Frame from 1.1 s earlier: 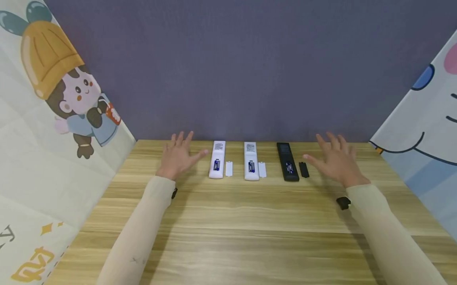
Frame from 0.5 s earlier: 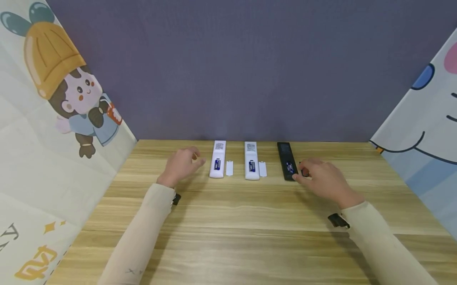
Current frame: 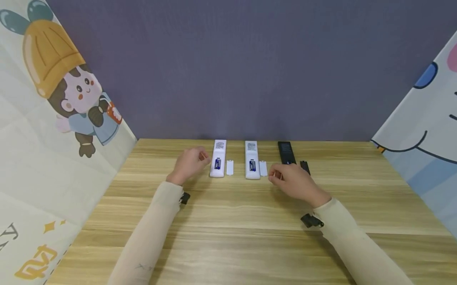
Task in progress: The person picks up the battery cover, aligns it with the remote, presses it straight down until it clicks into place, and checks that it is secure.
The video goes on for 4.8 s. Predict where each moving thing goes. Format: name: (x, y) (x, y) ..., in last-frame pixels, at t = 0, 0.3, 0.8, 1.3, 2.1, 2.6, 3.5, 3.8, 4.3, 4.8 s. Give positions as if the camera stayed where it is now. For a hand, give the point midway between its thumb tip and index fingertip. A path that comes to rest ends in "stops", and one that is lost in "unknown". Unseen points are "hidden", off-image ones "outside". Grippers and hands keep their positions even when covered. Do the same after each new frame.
left hand: (210, 159) (214, 157) (216, 153) stops
right hand: (272, 180) (256, 175) (239, 165) (229, 158) (230, 156) (229, 163) stops

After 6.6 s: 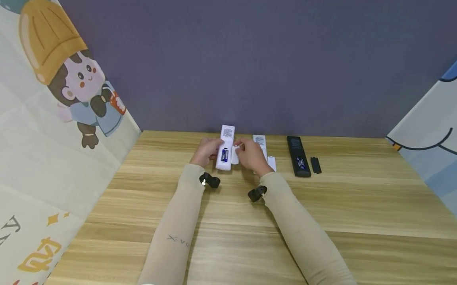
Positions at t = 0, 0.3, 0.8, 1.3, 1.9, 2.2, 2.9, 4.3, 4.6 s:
white remote control: (226, 147) (225, 147) (225, 146) (225, 149) (225, 149) (225, 149) (230, 138) stops
white battery cover: (235, 155) (235, 151) (232, 146) (230, 149) (229, 150) (228, 151) (233, 141) stops
left hand: (225, 142) (225, 142) (225, 142) (224, 144) (225, 144) (225, 144) (229, 133) stops
right hand: (237, 147) (238, 143) (237, 140) (236, 143) (236, 143) (235, 144) (238, 133) (236, 136) (236, 136)

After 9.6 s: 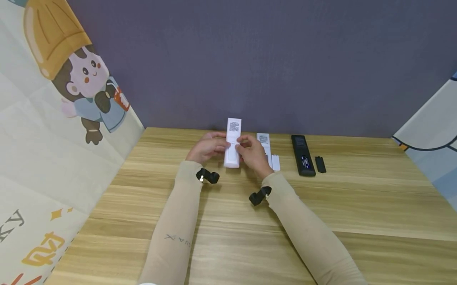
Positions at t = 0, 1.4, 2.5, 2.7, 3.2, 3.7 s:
white battery cover: (232, 153) (233, 154) (233, 155) (233, 155) (232, 155) (235, 144)

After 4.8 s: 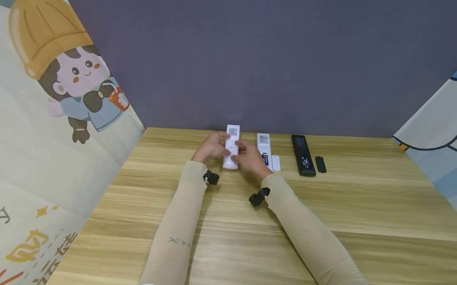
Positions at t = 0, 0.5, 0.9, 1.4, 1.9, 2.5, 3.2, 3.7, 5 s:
white remote control: (232, 146) (227, 148) (221, 155) (220, 156) (218, 157) (219, 158) (219, 158) (218, 158) (216, 161)
white battery cover: (231, 155) (226, 156) (222, 162) stops
left hand: (231, 145) (227, 147) (223, 152) (222, 153) (220, 156) (219, 156) (219, 156) (218, 156) (230, 139)
right hand: (235, 150) (231, 152) (227, 158) (226, 159) (225, 160) (225, 160) (224, 162) (224, 162) (236, 153)

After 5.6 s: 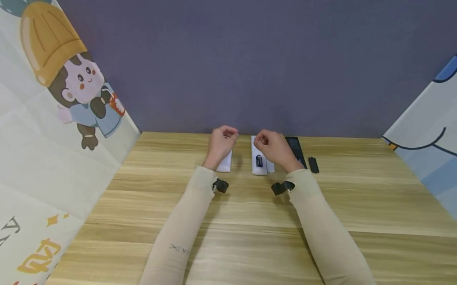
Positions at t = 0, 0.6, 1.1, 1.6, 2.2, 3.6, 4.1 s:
left hand: (240, 133) (246, 138) (254, 145) (259, 149) (261, 149) (263, 152) (261, 159)
right hand: (256, 143) (268, 142) (270, 145) (271, 150) (273, 153) (272, 161) (270, 170)

